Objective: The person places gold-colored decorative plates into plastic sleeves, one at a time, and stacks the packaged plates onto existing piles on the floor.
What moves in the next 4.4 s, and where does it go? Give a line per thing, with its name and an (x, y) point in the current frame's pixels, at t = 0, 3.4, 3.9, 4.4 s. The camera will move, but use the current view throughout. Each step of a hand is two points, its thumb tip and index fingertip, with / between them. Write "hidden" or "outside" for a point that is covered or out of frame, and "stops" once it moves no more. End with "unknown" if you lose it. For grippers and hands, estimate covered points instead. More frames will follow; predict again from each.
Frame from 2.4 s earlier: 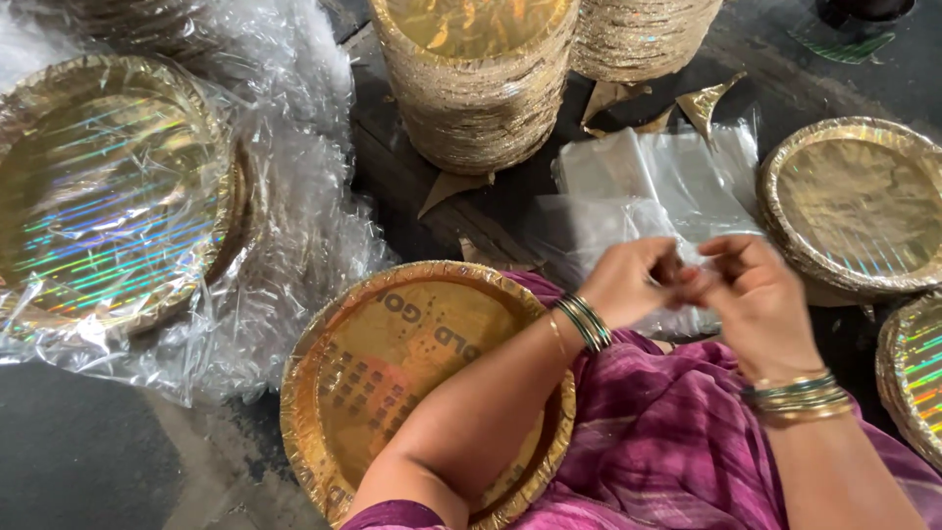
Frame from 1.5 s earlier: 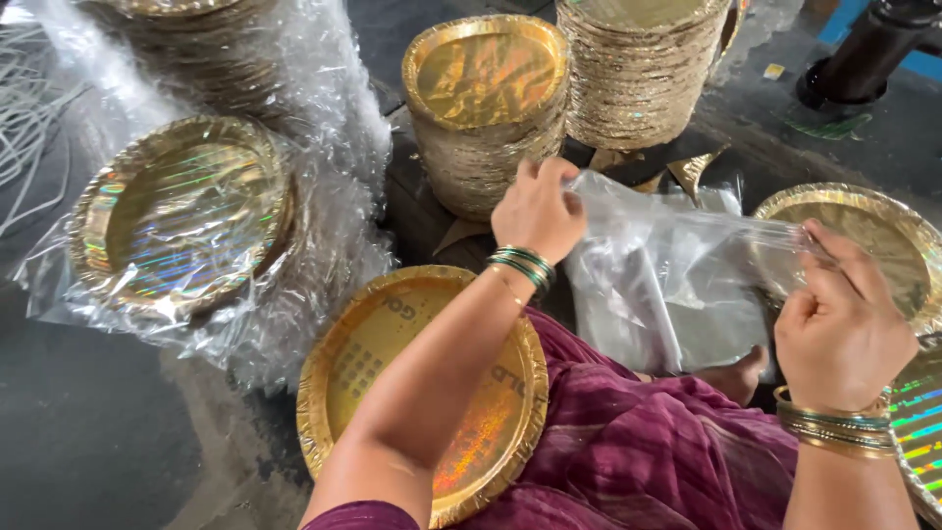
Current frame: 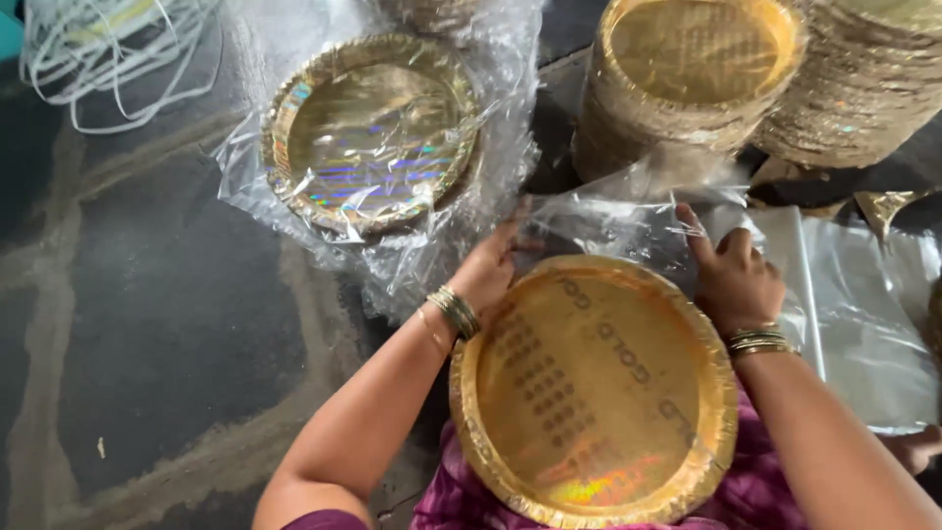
gold plate with printed lettering: (593, 390) (718, 382) (360, 124) (351, 142)
clear plastic sleeve: (626, 221) (711, 391) (356, 132) (350, 150)
left hand: (509, 258)/(529, 200) (633, 350)/(630, 302) (388, 188)/(320, 159) (700, 291)/(727, 255)

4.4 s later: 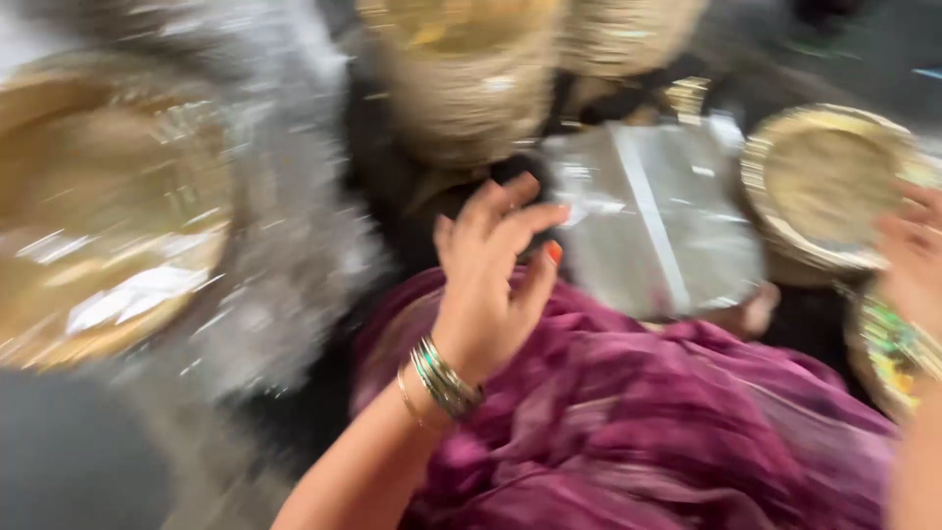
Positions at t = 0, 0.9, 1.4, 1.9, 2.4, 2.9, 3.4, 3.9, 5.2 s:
holographic striped gold plate: (827, 185) (801, 206) (659, 374) (670, 372) hidden hidden hidden hidden hidden
holographic striped gold plate: (895, 350) (895, 350) (941, 363) outside (583, 362) (490, 433) stops
clear plastic sleeve: (655, 218) (655, 218) (655, 218) (655, 218) (655, 218) (662, 234) (691, 248) (744, 242) (777, 282)
left hand: (547, 259)/(558, 217) (599, 276)/(614, 278) (587, 262)/(615, 274) (592, 279)/(600, 268) (469, 323)/(471, 279) (419, 344)/(414, 293) (714, 293)/(726, 236) (811, 177)/(775, 165) (763, 233)/(807, 124)
right hand: (876, 230)/(888, 212) (845, 281)/(822, 265) (828, 354)/(859, 337) outside (748, 344)/(732, 324) (612, 319)/(599, 289) (745, 246)/(739, 233) (735, 262)/(783, 233) (909, 260)/(911, 255)

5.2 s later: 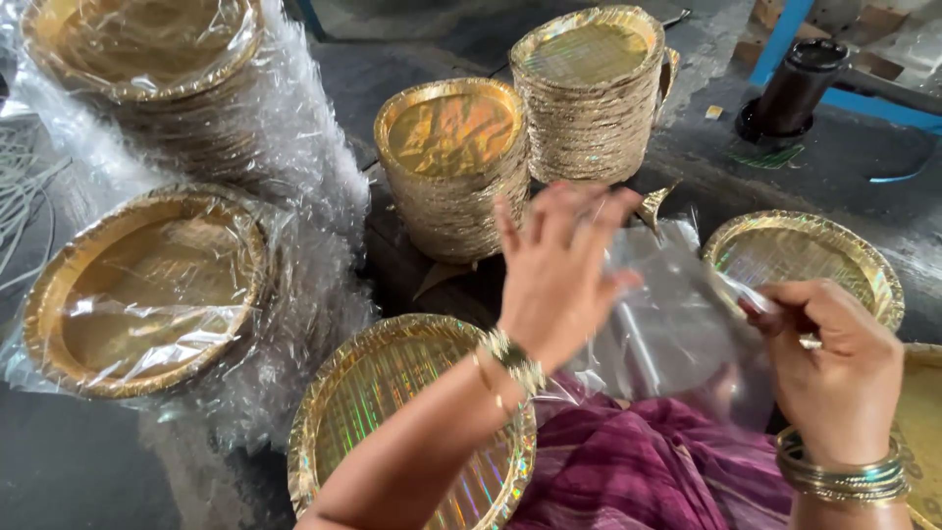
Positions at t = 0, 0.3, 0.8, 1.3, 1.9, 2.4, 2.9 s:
clear plastic sleeve: (677, 324) (646, 319) (668, 351) (674, 355) (656, 340) (615, 300) (600, 312)
left hand: (639, 282)/(642, 205) (690, 313)/(702, 300) (669, 320)/(675, 318) (661, 326)/(664, 324) (663, 304)/(666, 285) (468, 233)/(478, 220) (617, 297)/(610, 288)
right hand: (769, 303)/(768, 299) (752, 328)/(751, 321) (739, 308)/(759, 318) (747, 309)/(755, 314) (709, 325)/(724, 307) (751, 321)/(728, 287) (701, 343)/(664, 282)

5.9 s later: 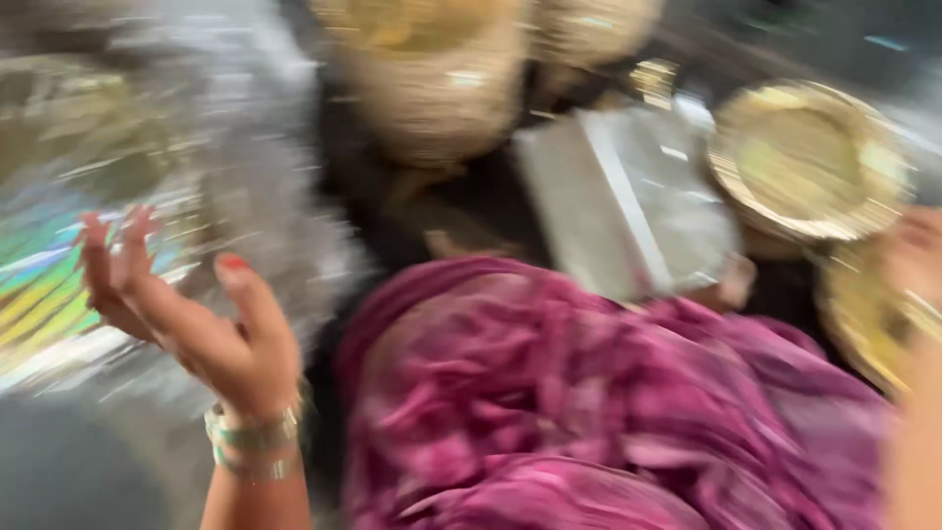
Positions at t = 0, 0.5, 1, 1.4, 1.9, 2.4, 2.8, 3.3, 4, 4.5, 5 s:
gold plate with printed lettering: (868, 309) outside (869, 269) (667, 295) (645, 275) (620, 281) (200, 215) (496, 376) (468, 433) stops
holographic striped gold plate: (807, 159) (807, 159) (807, 159) (803, 186) (808, 195) (816, 186) (571, 298) hidden hidden hidden hidden
clear plastic sleeve: (626, 203) (626, 203) (626, 203) (626, 203) (626, 203) (626, 203) (626, 203) (626, 203) (651, 238) (741, 274) (845, 295)
left hand: (237, 275)/(174, 235) (610, 323)/(619, 306) (594, 282)/(610, 277) (577, 313)/(558, 274) (572, 302)/(560, 252) (537, 296)/(526, 256) (94, 335)/outside (358, 369)/(350, 313) (608, 302)/(640, 271) (698, 263)/(706, 212) (708, 263)/(703, 265)
right hand: (869, 243)/(873, 237) (835, 347)/(868, 329) (784, 356)/(768, 344) (756, 240)/(761, 231) (757, 245)/(762, 227) (831, 231)/(821, 217) (664, 392)/(623, 376) (697, 288)/(679, 268) (616, 316)/(626, 307) (724, 257)/(699, 262) (748, 256)/(744, 246)

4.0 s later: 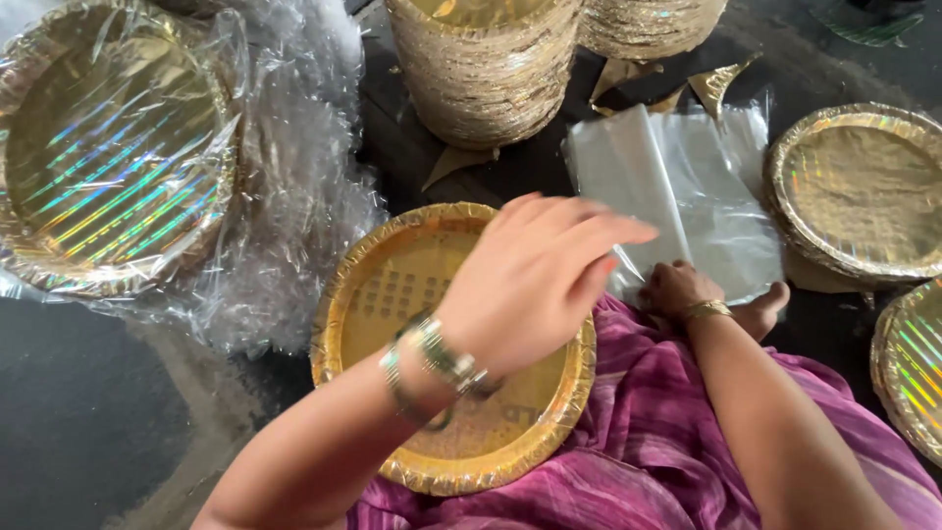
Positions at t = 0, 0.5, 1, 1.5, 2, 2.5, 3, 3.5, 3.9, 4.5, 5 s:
clear plastic sleeve: (677, 206) (699, 233) (742, 247) (729, 210) (705, 234) (737, 289) (749, 287) (762, 275) (809, 236) (647, 221) (463, 187)
left hand: (603, 258)/(641, 230) (721, 236)/(740, 182) (729, 236)/(727, 238) (635, 121)/(617, 127) (684, 146)/(689, 128) (781, 242)/(761, 254) (756, 270)/(702, 249) (784, 211)/(785, 143) (586, 115)/(587, 107) (444, 134)/(488, 119) (352, 227)/(362, 184)
right hand: (641, 291)/(654, 283) (761, 236)/(732, 239) (779, 232)/(776, 222) (652, 298)/(659, 307) (651, 305)/(639, 312) (820, 227)/(791, 247) (788, 265)/(794, 216) (843, 239)/(813, 236) outside (775, 238)/(737, 159) (583, 220)/(571, 183)

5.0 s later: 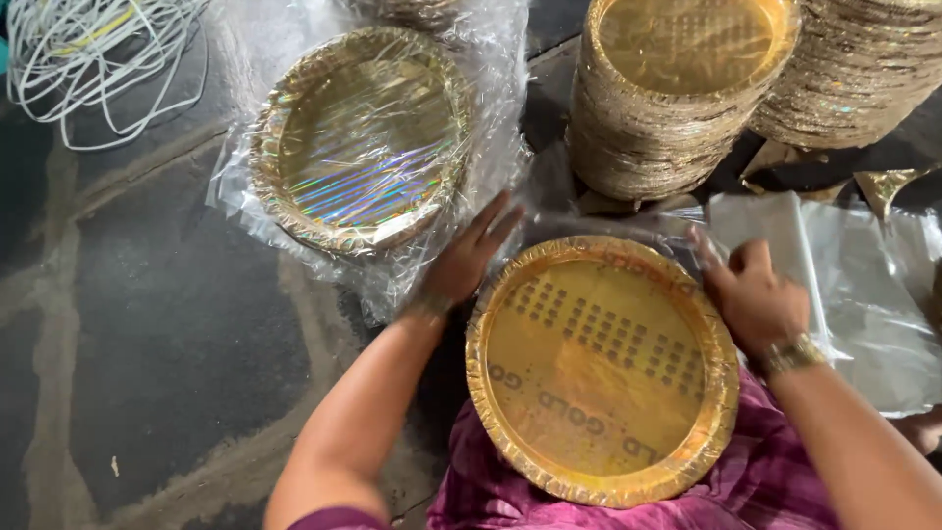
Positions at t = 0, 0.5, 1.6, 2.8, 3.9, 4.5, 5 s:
gold plate with printed lettering: (601, 371) (601, 371) (383, 136) (337, 163) (337, 163) hidden hidden
clear plastic sleeve: (611, 224) (636, 375) (380, 142) (332, 167) (332, 167) hidden hidden
shiny orange-gold plate: (689, 37) (689, 37) (689, 37) (697, 37) outside (739, 386) (825, 394)
left hand: (493, 238)/(513, 202) (468, 506)/(538, 515) (491, 206)/(467, 154) (691, 122)/(688, 118) (783, 39)/(814, 10) (635, 312)/(636, 287) (702, 330)/(700, 302)
right hand: (712, 279)/(707, 242) (875, 527)/(827, 476) (760, 445)/(748, 393) unknown

